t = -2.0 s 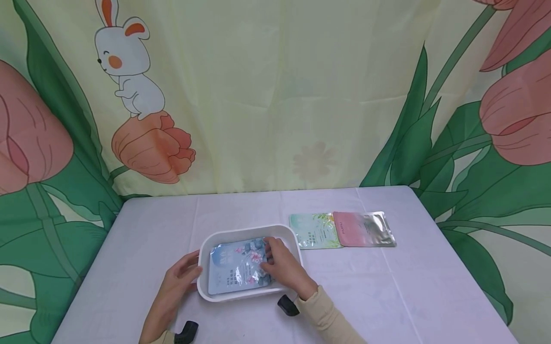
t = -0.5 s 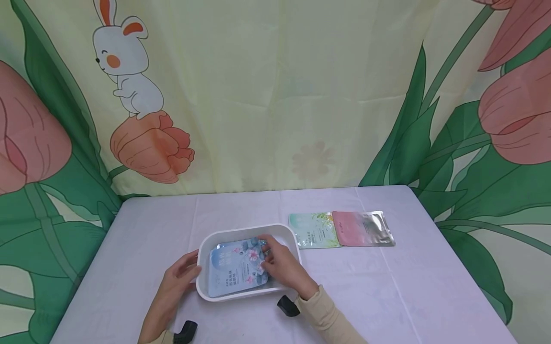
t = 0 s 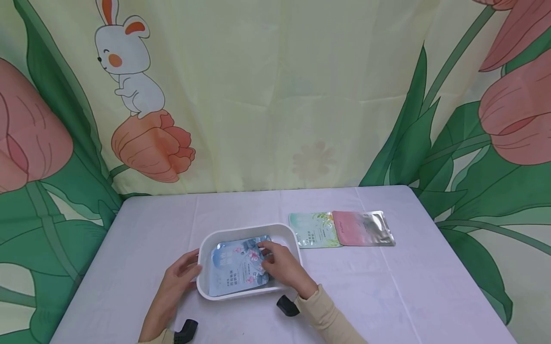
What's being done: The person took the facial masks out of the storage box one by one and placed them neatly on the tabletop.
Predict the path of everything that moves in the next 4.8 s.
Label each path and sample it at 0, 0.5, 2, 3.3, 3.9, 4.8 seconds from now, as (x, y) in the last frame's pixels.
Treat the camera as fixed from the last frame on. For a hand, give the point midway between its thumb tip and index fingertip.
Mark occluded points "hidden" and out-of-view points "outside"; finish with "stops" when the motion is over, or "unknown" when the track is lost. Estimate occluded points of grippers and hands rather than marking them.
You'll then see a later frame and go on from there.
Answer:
blue facial mask packet with pink flowers: (238, 267) (244, 264) (275, 247) (310, 240) (327, 239) (338, 248)
right hand: (261, 258) (265, 250) (299, 237) (336, 231) (352, 232) (364, 239)

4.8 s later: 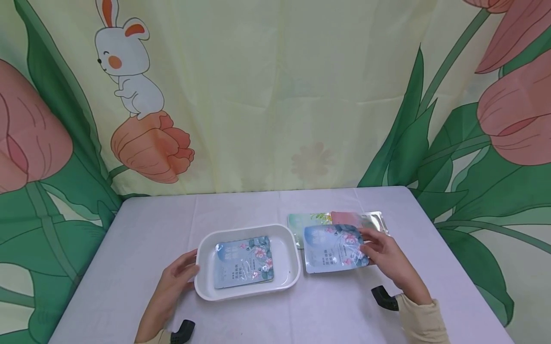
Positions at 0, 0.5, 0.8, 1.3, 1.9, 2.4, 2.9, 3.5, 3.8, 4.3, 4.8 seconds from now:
blue facial mask packet with pink flowers: (336, 248) (334, 255) (330, 260) (329, 263) (331, 266) (328, 269) stops
right hand: (362, 240) (358, 246) (354, 251) (354, 257) (354, 261) (349, 265) (348, 263) (343, 249) (331, 243) (307, 238) (286, 241)

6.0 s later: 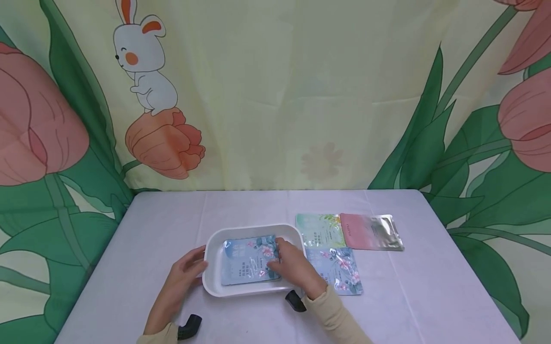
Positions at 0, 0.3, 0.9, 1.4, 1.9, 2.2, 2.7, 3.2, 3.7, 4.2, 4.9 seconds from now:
blue facial mask packet with pink flowers: (251, 260) (251, 261) (245, 264) (245, 264) (245, 265) (244, 265) (250, 262) (255, 258) (263, 255) (274, 250) (292, 250)
right hand: (274, 253) (274, 253) (270, 254) (265, 261) (268, 257) (268, 255) (272, 251) (279, 248) (289, 243) (299, 240) (320, 241)

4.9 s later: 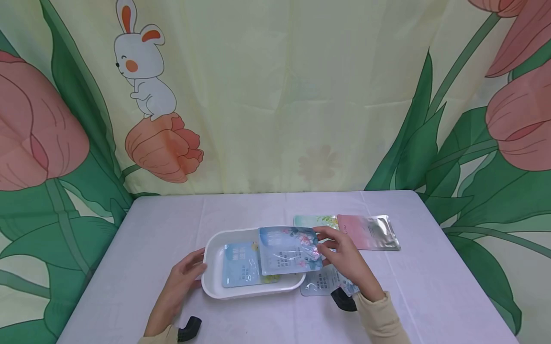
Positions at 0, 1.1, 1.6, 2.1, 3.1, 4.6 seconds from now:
blue facial mask packet with pink flowers: (290, 250) (318, 246) (329, 243) (340, 243) (359, 251) (375, 264)
right hand: (317, 241) (345, 236) (359, 234) (371, 234) (389, 241) (403, 255)

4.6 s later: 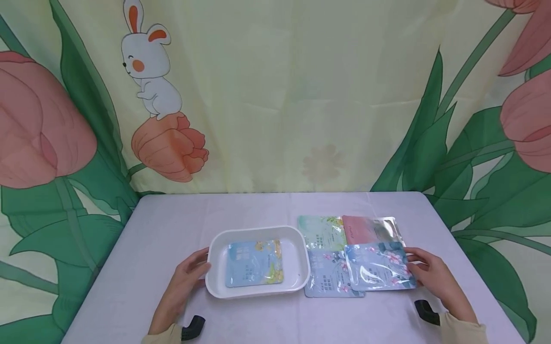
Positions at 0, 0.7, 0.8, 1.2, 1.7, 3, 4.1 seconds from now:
right hand: (410, 258) (414, 261) (414, 261) (401, 255) (382, 250) (316, 249) (288, 252)

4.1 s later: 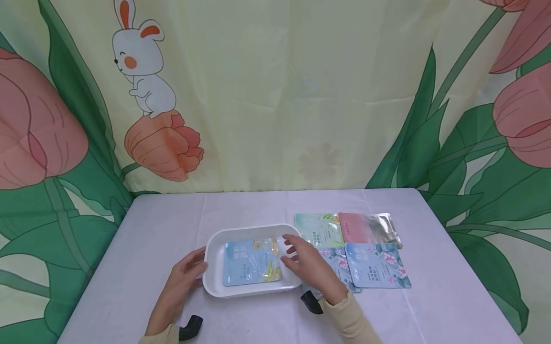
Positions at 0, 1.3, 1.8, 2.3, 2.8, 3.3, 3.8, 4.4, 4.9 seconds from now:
light blue facial mask packet with yellow flowers: (251, 262) (251, 262) (244, 267) (243, 267) (243, 265) (250, 262) (257, 262) (270, 264) (286, 262)
right hand: (285, 250) (273, 256) (268, 256) (262, 261) (264, 255) (269, 252) (279, 249) (294, 251) (310, 251)

